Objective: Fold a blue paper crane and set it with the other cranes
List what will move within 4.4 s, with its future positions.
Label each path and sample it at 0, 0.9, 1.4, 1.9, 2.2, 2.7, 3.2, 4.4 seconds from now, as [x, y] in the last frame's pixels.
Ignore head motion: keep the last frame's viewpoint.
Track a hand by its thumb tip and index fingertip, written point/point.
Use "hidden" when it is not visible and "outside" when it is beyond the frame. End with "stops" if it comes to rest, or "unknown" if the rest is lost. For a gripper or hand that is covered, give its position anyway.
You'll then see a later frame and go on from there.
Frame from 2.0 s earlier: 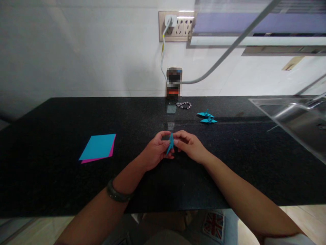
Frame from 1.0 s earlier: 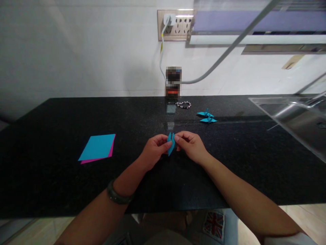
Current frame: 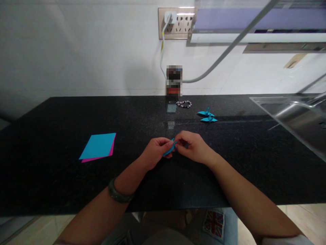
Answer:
blue paper crane: [170, 148] [169, 146] [169, 145] [169, 143] [168, 141] [171, 142] [171, 141] [174, 141]
left hand: [175, 143]/[175, 147] [173, 142]/[173, 144] [173, 141]/[173, 143] [172, 141]/[172, 143] [171, 140]/[170, 144] [172, 140]/[171, 137] [173, 141]/[169, 137] [171, 142]/[171, 144]
right hand: [179, 147]/[176, 145] [178, 146]/[174, 147] [177, 146]/[174, 147] [180, 145]/[177, 146] [180, 142]/[176, 143] [178, 137]/[176, 141] [175, 141]/[177, 146] [176, 144]/[176, 142]

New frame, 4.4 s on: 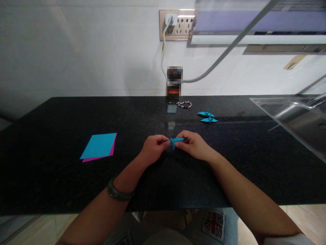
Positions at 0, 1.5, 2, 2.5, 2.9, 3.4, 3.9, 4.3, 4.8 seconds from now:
blue paper crane: [174, 142] [173, 141] [173, 141] [171, 138] [172, 137] [172, 138] [173, 136] [177, 134] [173, 136]
left hand: [171, 142]/[171, 144] [171, 141]/[172, 150] [171, 142]/[173, 149] [167, 136]/[170, 145] [166, 135]/[169, 144] [166, 135]/[168, 144] [163, 134]/[163, 141] [155, 127]/[164, 140] [168, 136]/[168, 144]
right hand: [176, 144]/[176, 143] [177, 142]/[175, 148] [176, 142]/[175, 147] [177, 137]/[176, 143] [178, 137]/[177, 142] [178, 137]/[178, 143] [179, 137]/[180, 142] [183, 133]/[184, 140] [182, 134]/[181, 141]

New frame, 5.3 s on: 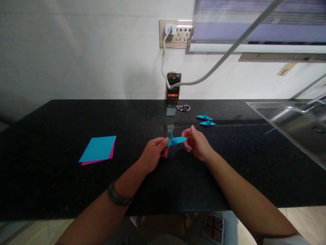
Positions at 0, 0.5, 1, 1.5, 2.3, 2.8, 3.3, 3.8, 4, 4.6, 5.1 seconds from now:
blue paper crane: [174, 142] [176, 138] [175, 141] [175, 141] [173, 141] [171, 138] [175, 135] [173, 139] [170, 136] [171, 147] [216, 127]
left hand: [168, 139]/[168, 149] [166, 138]/[165, 145] [171, 142]/[172, 149] [171, 142]/[170, 149] [169, 141]/[172, 148] [169, 141]/[172, 145] [164, 136]/[166, 141] [169, 138]/[168, 145] [167, 137]/[167, 144] [166, 139]/[162, 149] [157, 131]/[158, 138]
right hand: [192, 126]/[186, 138] [183, 135]/[185, 142] [180, 137]/[183, 146] [196, 124]/[189, 134] [178, 139]/[176, 146] [178, 140]/[175, 144] [182, 134]/[180, 140] [179, 137]/[176, 142] [185, 130]/[184, 135] [176, 139]/[176, 139] [226, 127]/[225, 130]

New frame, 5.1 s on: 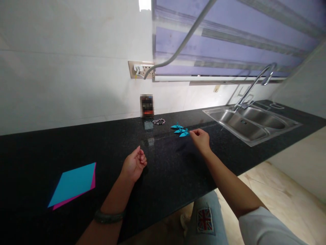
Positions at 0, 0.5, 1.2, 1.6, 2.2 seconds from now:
right hand: [191, 132]/[191, 134] [189, 134]/[188, 135] [188, 134]/[187, 135] [187, 133]/[189, 135] [153, 142]/[155, 146]

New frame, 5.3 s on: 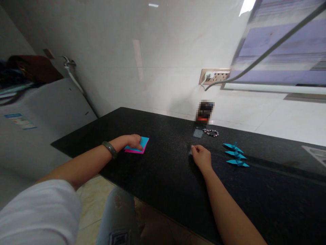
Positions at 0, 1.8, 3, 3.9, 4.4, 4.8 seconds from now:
blue paper sheet: hidden hidden [139, 143] [191, 143] [192, 154] [189, 149]
right hand: [194, 147]/[193, 151] [194, 147]/[193, 151] [194, 147]/[193, 151] [200, 139]/[193, 144] [202, 154]/[198, 155] [199, 161]/[199, 149]

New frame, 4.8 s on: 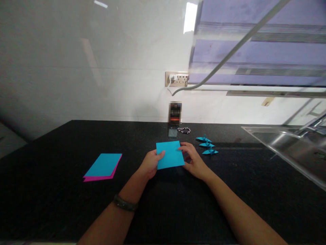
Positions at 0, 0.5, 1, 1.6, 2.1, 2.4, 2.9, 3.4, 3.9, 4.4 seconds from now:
left hand: [167, 152]/[169, 150] [164, 150]/[168, 146] [164, 149]/[169, 145] [173, 157]/[172, 153] stops
right hand: [181, 163]/[178, 150] [178, 170]/[174, 162] [178, 161]/[176, 163] [180, 156]/[183, 151] [180, 156]/[183, 161] stops

